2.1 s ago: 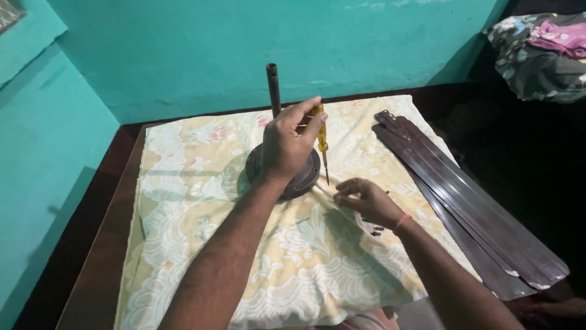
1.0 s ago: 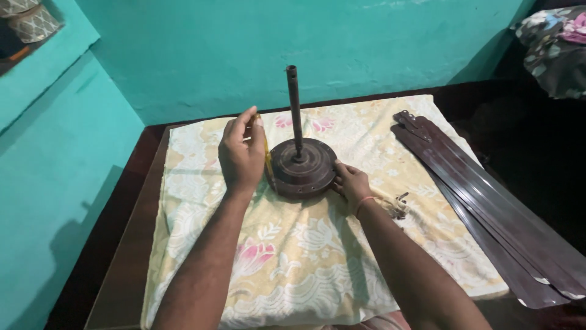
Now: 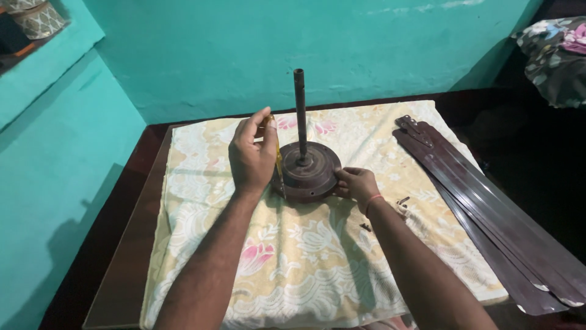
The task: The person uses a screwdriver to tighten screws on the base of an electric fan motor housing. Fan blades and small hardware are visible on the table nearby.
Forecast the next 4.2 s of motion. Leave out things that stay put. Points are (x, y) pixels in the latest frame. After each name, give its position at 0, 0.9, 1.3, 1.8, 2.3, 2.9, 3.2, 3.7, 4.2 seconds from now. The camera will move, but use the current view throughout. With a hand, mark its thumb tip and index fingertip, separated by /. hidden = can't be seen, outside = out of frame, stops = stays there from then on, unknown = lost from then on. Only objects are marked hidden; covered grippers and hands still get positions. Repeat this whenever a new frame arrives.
yellow-handled screwdriver: (278, 158) (314, 135) (333, 129) stops
left hand: (271, 123)/(269, 110) (304, 111)/(299, 93) (328, 107)/(324, 89) (334, 108)/(332, 92) (332, 108)/(330, 92) (333, 109)/(331, 92) (334, 111)/(334, 92) (340, 113)/(341, 88) (334, 115)/(336, 91)
right hand: (337, 169)/(333, 174) (339, 178)/(342, 163) stops

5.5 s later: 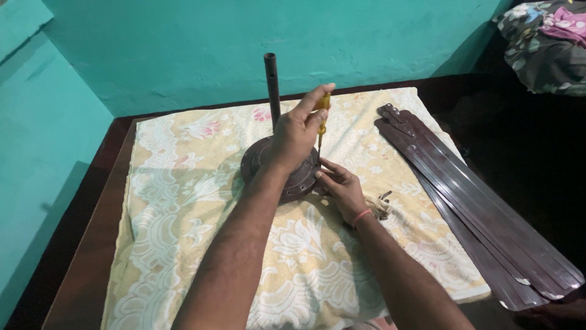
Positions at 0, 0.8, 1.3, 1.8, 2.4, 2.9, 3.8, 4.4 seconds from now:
left hand: (325, 113)/(328, 83) (327, 124)/(329, 85) (325, 120)/(325, 85) (320, 113)/(321, 80) (326, 114)/(321, 83) (328, 113)/(321, 82) (329, 118)/(333, 84) (321, 116)/(308, 80)

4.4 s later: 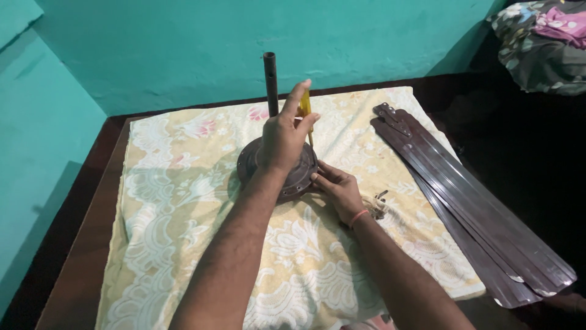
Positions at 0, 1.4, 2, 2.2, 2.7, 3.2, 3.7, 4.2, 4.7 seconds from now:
yellow-handled screwdriver: (309, 126) (313, 127) (314, 129) (312, 130) (313, 132) (316, 129) (313, 131) (313, 134) (320, 132)
left hand: (318, 116)/(304, 81) (318, 117)/(317, 79) (318, 116)/(318, 79) (316, 119)/(316, 83) (315, 123)/(319, 100) (312, 123)/(315, 116) (308, 131)/(307, 123) (310, 130)/(307, 125) (317, 132)/(315, 120)

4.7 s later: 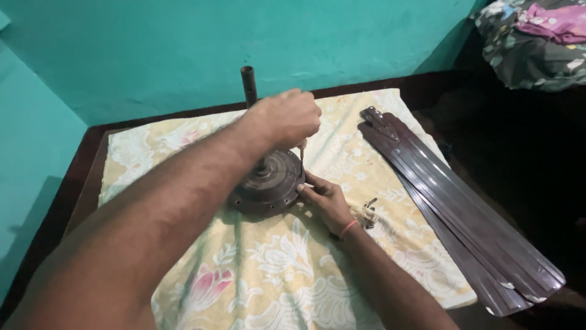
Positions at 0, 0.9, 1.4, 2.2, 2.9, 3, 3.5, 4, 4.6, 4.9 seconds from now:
left hand: (299, 144)/(296, 131) (307, 123)/(309, 99) (294, 116)/(299, 91) (293, 114)/(300, 95) (298, 115)/(302, 98) (297, 113)/(303, 95) (296, 114)/(302, 96) (299, 116)/(304, 98) (298, 117)/(299, 97) (297, 119)/(298, 97)

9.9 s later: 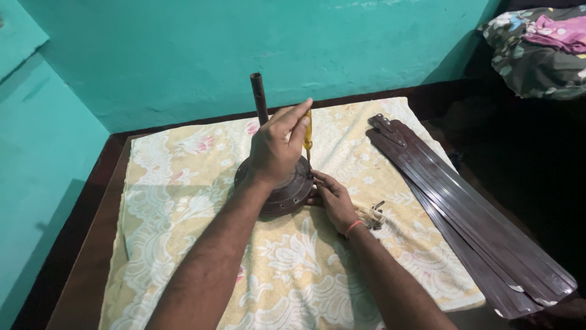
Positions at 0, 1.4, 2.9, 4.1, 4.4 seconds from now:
yellow-handled screwdriver: (308, 142) (306, 144) (307, 144) (294, 164) (279, 177)
small dark screw: (310, 173) (309, 173) (309, 174) (344, 210) (350, 224)
left hand: (307, 117)/(309, 97) (307, 123)/(306, 102) (312, 123)/(306, 103) (288, 135)/(283, 120) (271, 148)/(266, 135)
right hand: (318, 185)/(310, 172) (315, 182)/(309, 173) (312, 180)/(310, 172) (347, 214)/(346, 209) (353, 224)/(353, 222)

